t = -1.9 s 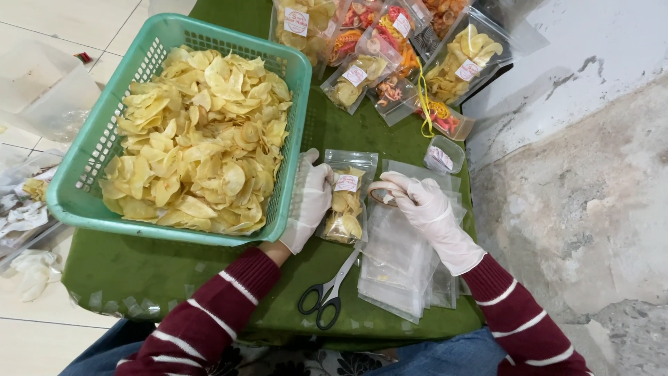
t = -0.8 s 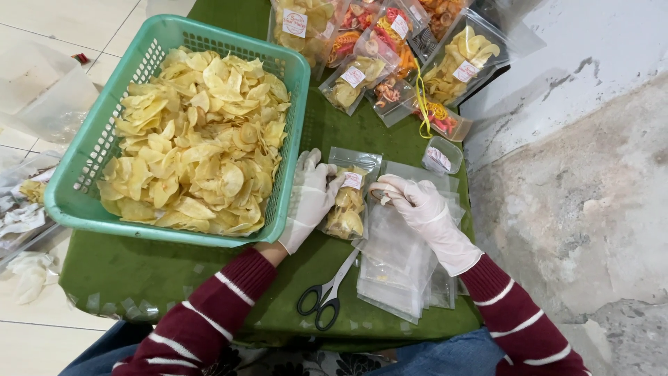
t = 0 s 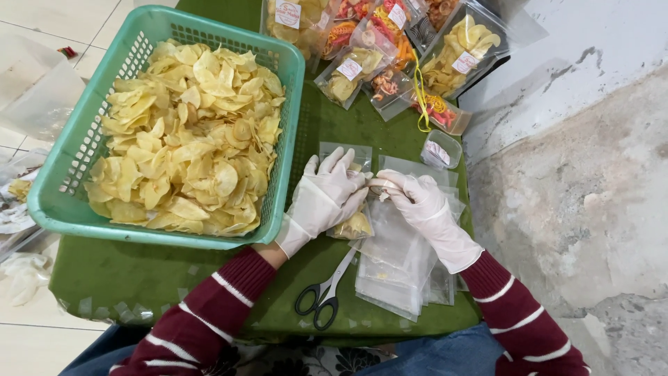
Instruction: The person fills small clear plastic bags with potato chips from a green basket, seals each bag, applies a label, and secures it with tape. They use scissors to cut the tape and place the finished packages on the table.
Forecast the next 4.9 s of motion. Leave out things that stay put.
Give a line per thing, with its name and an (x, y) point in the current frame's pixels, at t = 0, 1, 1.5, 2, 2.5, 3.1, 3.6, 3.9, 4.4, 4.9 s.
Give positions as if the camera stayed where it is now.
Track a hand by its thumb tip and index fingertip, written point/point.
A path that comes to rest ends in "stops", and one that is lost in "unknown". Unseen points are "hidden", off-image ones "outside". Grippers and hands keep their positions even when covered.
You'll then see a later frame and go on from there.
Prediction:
black-handled scissors: (326, 290) (326, 290) (339, 274) (377, 260) (406, 139) (405, 141) stops
left hand: (366, 195)/(363, 181) (356, 188)/(360, 176) stops
right hand: (387, 189)/(382, 175) (392, 209)/(394, 191) (317, 299)/(318, 311) (378, 256)/(362, 250) (405, 124)/(413, 107) (406, 127)/(410, 111) (402, 134)/(409, 118) (403, 134)/(411, 121) stops

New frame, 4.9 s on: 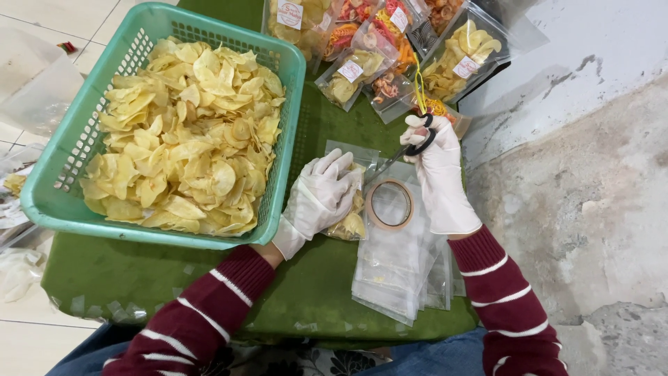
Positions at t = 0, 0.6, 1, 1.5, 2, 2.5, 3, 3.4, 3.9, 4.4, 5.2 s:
black-handled scissors: (407, 147) (413, 144) (435, 136) (429, 141) (445, 139) (482, 125) (397, 253) (372, 252) stops
left hand: (354, 188)/(358, 175) (347, 166)/(347, 155) (374, 175)/(359, 156) (379, 163)/(375, 145) (401, 258)/(423, 219) (411, 273)/(434, 231) (395, 185)/(395, 146) (368, 186)/(385, 143) (375, 202)/(393, 169) (358, 182)/(368, 147) (337, 159)/(332, 123)
right hand: (407, 134)/(415, 121) (428, 122)/(429, 120) (468, 120)/(468, 119) (465, 124)/(459, 117) (476, 125)/(477, 114) (505, 120)/(509, 106) (388, 270)/(386, 258) (373, 258)/(380, 249) (396, 183)/(402, 161) (484, 145)/(488, 148) (376, 224)/(388, 214)

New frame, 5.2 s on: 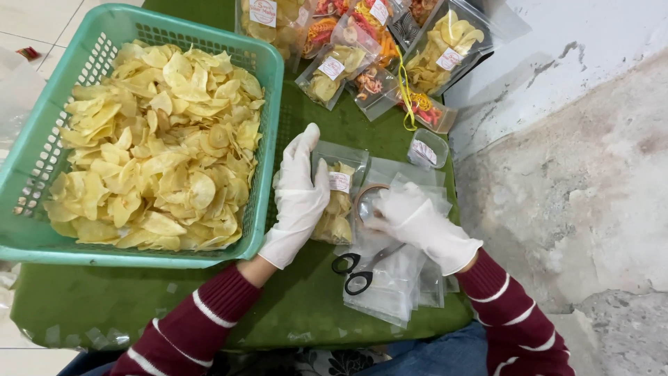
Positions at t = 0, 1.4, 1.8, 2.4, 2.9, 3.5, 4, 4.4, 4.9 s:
small labeled bag of potato chips: (337, 194) (324, 162) (324, 162) (323, 164) (317, 162) (378, 59) (368, 102) stops
left hand: (322, 162)/(315, 125) (324, 146)/(304, 128) (321, 139)/(318, 132) (315, 143)/(315, 132) (316, 141)/(312, 128) (304, 145)/(296, 127) (307, 148)/(291, 126) (312, 147)/(299, 125) (312, 148)/(301, 127)
right hand: (366, 225)/(379, 214) (322, 145)/(329, 135) (328, 147)/(328, 138) (331, 152)/(332, 147) (308, 197)/(312, 153) (379, 86)/(388, 75) (387, 172)/(387, 161) (397, 189)/(404, 170) (403, 178)/(408, 175)

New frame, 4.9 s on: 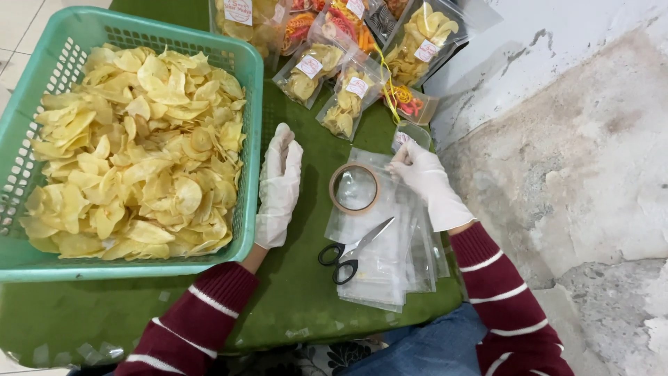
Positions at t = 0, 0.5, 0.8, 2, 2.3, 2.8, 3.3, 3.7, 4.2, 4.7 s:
empty clear plastic bag: (386, 183) (414, 129) (362, 137) (354, 178) (367, 188) (368, 189) (369, 188) (369, 194) stops
left hand: (297, 147)/(284, 127) (299, 149)/(291, 131) (348, 169)/(305, 118) (352, 173)/(341, 163) (364, 176)/(353, 166) (359, 174)/(358, 170) (363, 183)/(364, 180) (362, 184)/(363, 182) (360, 184)/(361, 181) (356, 183)/(358, 178)
right hand: (388, 171)/(393, 167) (471, 119)/(473, 114) (400, 153)/(401, 155) (366, 181)/(365, 181) (388, 166)/(389, 166) (393, 156)/(399, 156) (382, 158)/(389, 147) (383, 156)/(389, 151) (382, 155)/(391, 162) (383, 160)/(393, 164)

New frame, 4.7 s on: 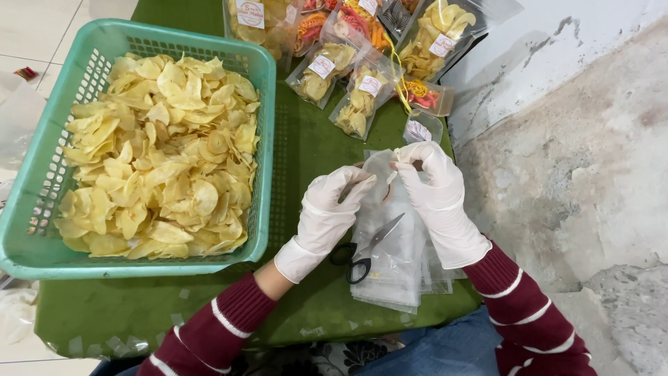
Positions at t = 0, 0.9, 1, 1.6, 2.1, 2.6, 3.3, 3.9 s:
empty clear plastic bag: (382, 195) (385, 195) (384, 195) (379, 216) (369, 233) (395, 251) (410, 260) (386, 267)
left hand: (368, 183)/(370, 178) (370, 183)/(373, 179) (374, 185)/(375, 182) (398, 205)/(397, 164) (395, 208)/(398, 175) (390, 209)/(386, 203) (389, 214)/(379, 216) (388, 239)/(373, 210)
right hand: (395, 160)/(406, 164) (402, 161)/(406, 168) (408, 162)/(408, 169) (381, 182)/(389, 186) (384, 187)/(392, 190) (379, 195)/(392, 200) (374, 209)/(389, 217) (417, 218)/(414, 219)

